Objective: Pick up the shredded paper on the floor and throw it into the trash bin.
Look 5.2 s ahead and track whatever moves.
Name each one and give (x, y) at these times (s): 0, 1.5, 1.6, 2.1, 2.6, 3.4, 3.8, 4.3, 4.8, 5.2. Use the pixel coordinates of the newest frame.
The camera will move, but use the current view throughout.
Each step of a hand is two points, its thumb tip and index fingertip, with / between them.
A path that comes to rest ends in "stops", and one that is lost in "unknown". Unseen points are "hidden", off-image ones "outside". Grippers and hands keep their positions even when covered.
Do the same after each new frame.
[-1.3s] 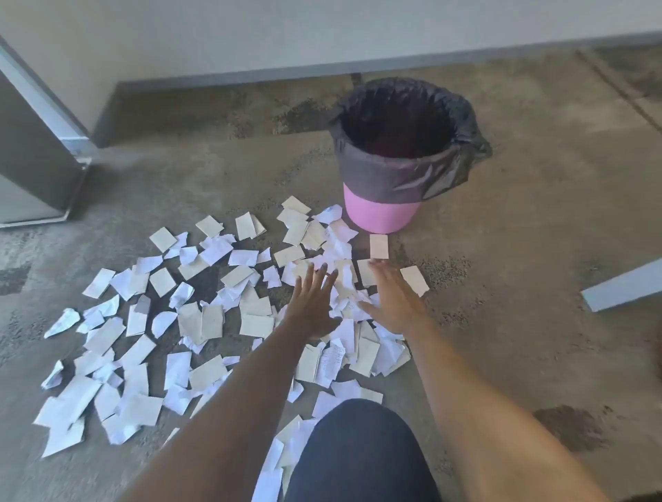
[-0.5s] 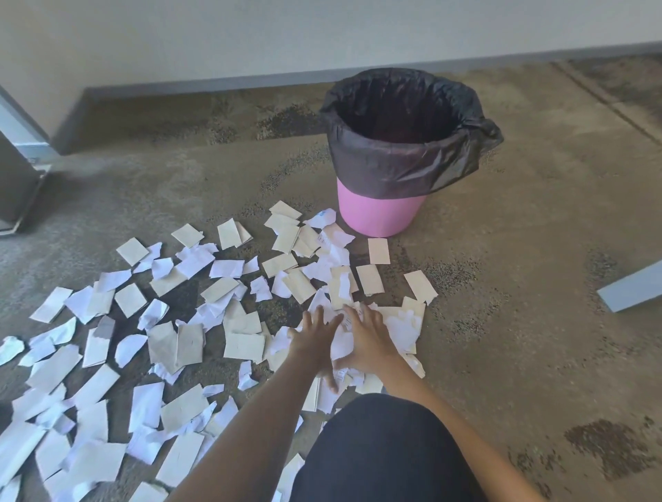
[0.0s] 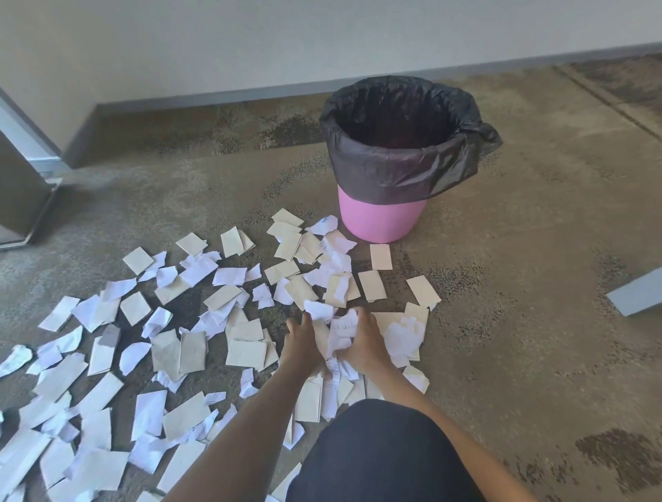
handful of paper scraps: (319, 329) (364, 88) (378, 84) hidden hidden hidden hidden hidden hidden hidden
handful of white paper scraps: (344, 329) (426, 118) (413, 136) hidden hidden hidden hidden hidden hidden hidden
handful of paper scraps: hidden (334, 384) (334, 384) (334, 384) (334, 384) (334, 384) (334, 384) (337, 382) (321, 356) (322, 267)
handful of paper scraps: (403, 336) (403, 336) (403, 336) (403, 336) (403, 336) (398, 357) (395, 377) (394, 381) (399, 353) (426, 246)
left hand: (330, 376)/(305, 318) (373, 109)/(364, 101) (387, 103)/(377, 99) (367, 129)/(349, 98) (371, 349)/(372, 293) (350, 385)/(348, 315) (322, 425)/(337, 339) (322, 408)/(333, 354) (330, 345)/(329, 326) (333, 245)/(328, 244)
right hand: (334, 355)/(349, 319) (437, 127)/(444, 106) (433, 131)/(449, 105) (455, 229)/(459, 213) (386, 356)/(398, 297) (387, 384)/(401, 342) (402, 419)/(398, 354) (398, 413)/(403, 369) (397, 350)/(400, 342) (418, 237)/(424, 230)

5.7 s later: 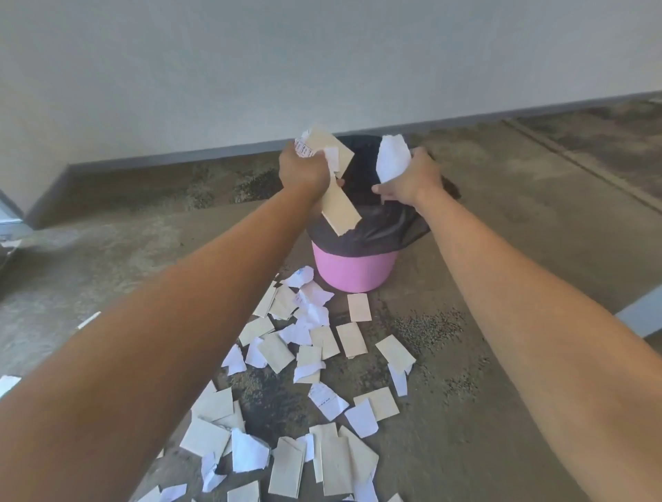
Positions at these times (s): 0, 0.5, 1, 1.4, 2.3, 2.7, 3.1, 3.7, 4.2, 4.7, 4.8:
handful of paper scraps: (329, 176) (360, 159) hidden hidden hidden hidden hidden hidden hidden hidden hidden
handful of paper scraps: outside outside outside outside outside outside outside (277, 344) (316, 163) (345, 177) hidden
handful of paper scraps: outside outside outside outside outside outside outside (368, 303) (418, 166) (389, 193) hidden
left hand: (317, 161)/(312, 150) (349, 139)/(340, 136) (357, 256)/(356, 239) (335, 423)/(329, 383) outside outside outside (286, 340)/(287, 332) (316, 143)/(306, 150) (331, 128)/(313, 128) (332, 137)/(318, 136)
right hand: (376, 187)/(407, 160) (419, 208)/(445, 192) (393, 317)/(396, 304) (363, 489)/(354, 456) outside outside outside/(331, 474) (359, 319)/(361, 297) (406, 173)/(416, 163) (419, 163)/(420, 159) (422, 179)/(421, 176)

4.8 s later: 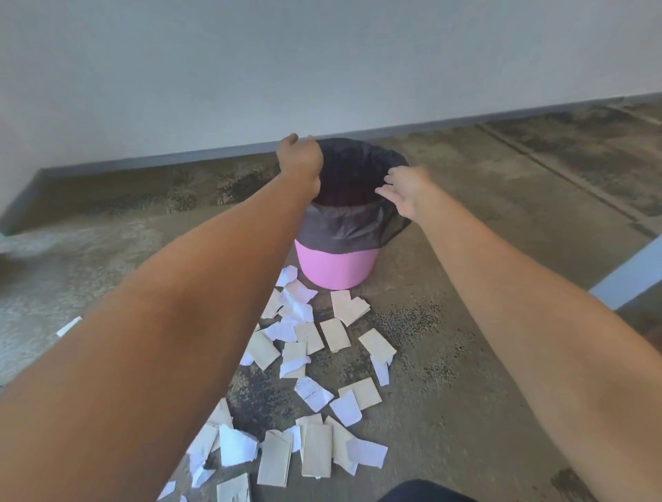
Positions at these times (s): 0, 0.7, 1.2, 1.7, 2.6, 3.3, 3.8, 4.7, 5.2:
handful of beige paper scraps: (295, 360) (295, 360) (291, 344) (296, 345) (258, 369) (248, 371) (249, 327) (278, 314) (336, 178)
stack of beige and white paper scraps: (378, 346) (371, 341) (362, 368) (352, 420) (328, 443) (316, 464) (353, 375) (342, 439) (374, 262)
left hand: (312, 140)/(298, 139) (322, 359)/(306, 330) (318, 352)/(302, 328) (318, 355)/(297, 331) (273, 359)/(266, 366) (271, 352)/(267, 350) (277, 323)/(272, 317) (304, 295)/(295, 289) (338, 163)/(335, 159)
right hand: (397, 179)/(397, 176) (364, 341)/(386, 325) (364, 367)/(366, 362) (349, 434)/(350, 425) (328, 448)/(325, 441) (331, 478)/(319, 456) (346, 393)/(347, 371) (340, 458)/(339, 411) (354, 275)/(356, 263)

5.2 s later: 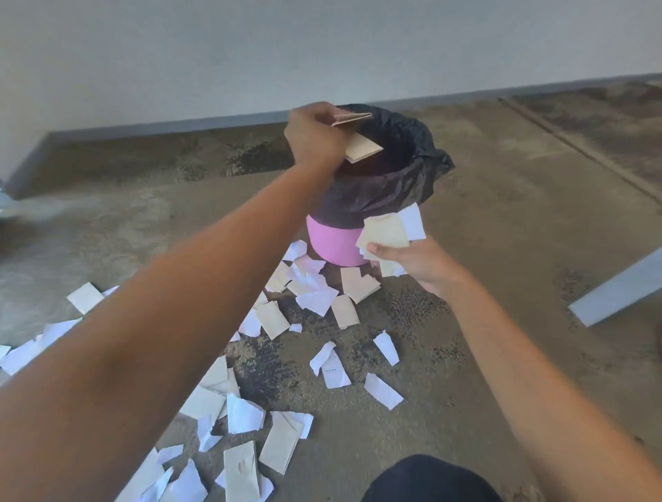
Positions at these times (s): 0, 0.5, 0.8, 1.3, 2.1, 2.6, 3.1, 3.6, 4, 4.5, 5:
stack of beige and white paper scraps: (391, 236) (425, 193) (393, 135) hidden hidden hidden hidden hidden hidden hidden hidden
handful of paper scraps: (331, 365) (331, 365) (331, 365) (331, 365) (338, 373) (337, 373) (323, 357) (280, 390) (239, 421) (238, 481) (231, 501)
handful of paper scraps: (386, 348) (386, 348) (386, 348) (386, 348) (379, 356) (374, 354) (371, 397) (326, 412) (278, 447) (279, 455) (283, 464)
left hand: (356, 128)/(353, 123) (341, 134)/(343, 125) (318, 187)/(318, 181) (310, 216)/(308, 217) (334, 374)/(340, 343) (328, 376)/(332, 349) (312, 365)/(321, 350) (285, 366)/(275, 366) (245, 478)/(251, 378) outside/(251, 421) outside/(260, 457)
right hand: (368, 250)/(370, 238) (401, 191)/(400, 181) (379, 142)/(381, 139) (376, 139)/(392, 136) (379, 365)/(383, 353) (372, 363)/(381, 365) (370, 413)/(373, 402) (327, 425)/(317, 401) (296, 463)/(270, 421) (292, 463)/(276, 435) (296, 457)/(275, 442)

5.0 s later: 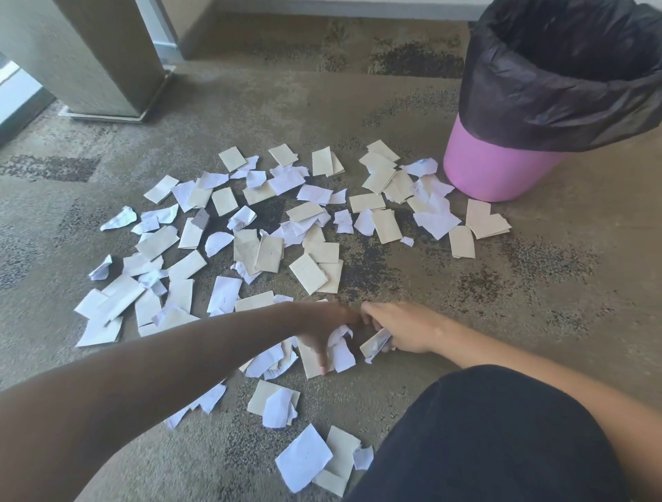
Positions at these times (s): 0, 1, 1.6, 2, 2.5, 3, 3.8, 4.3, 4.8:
handful of paper scraps: (331, 350) (327, 358) (328, 351) (358, 315) (446, 181) outside hidden hidden hidden
handful of paper scraps: (375, 344) (448, 252) (452, 248) (473, 257) (555, 141) outside hidden hidden hidden
handful of paper scraps: (486, 219) (486, 219) (486, 219) (486, 219) (486, 219) (486, 219) (486, 219) (481, 216) (472, 222)
left hand: (332, 372)/(355, 331) (307, 383)/(344, 341) (320, 342)/(342, 331) (344, 323)/(357, 297) (425, 207)/(413, 174) (584, 17)/(557, 4) (469, 103)/(458, 99) (467, 262)/(446, 236) (458, 273)/(449, 263)
right hand: (386, 344)/(372, 325) (437, 264)/(443, 244) (446, 262)/(448, 242) (464, 267)/(469, 263) (515, 166)/(516, 158) (647, 5)/(649, 9) outside (481, 207)/(514, 205) (466, 219)/(494, 218)

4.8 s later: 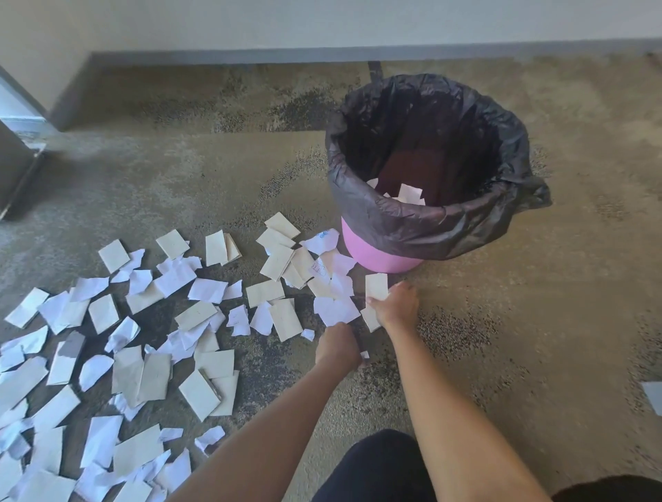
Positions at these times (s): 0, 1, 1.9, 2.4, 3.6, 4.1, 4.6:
handful of paper scraps: (375, 298) (326, 298) (323, 301) (323, 167) hidden hidden hidden
left hand: (360, 366)/(351, 354) (295, 317)/(263, 272) (293, 327)/(276, 299) (284, 313)/(277, 306) (322, 193)/(310, 173) (237, 403)/(234, 382) outside
right hand: (367, 299)/(396, 292) (316, 308)/(359, 275) (322, 310)/(330, 301) (319, 199)/(332, 195) (412, 205)/(417, 200) (253, 355)/(245, 350) outside

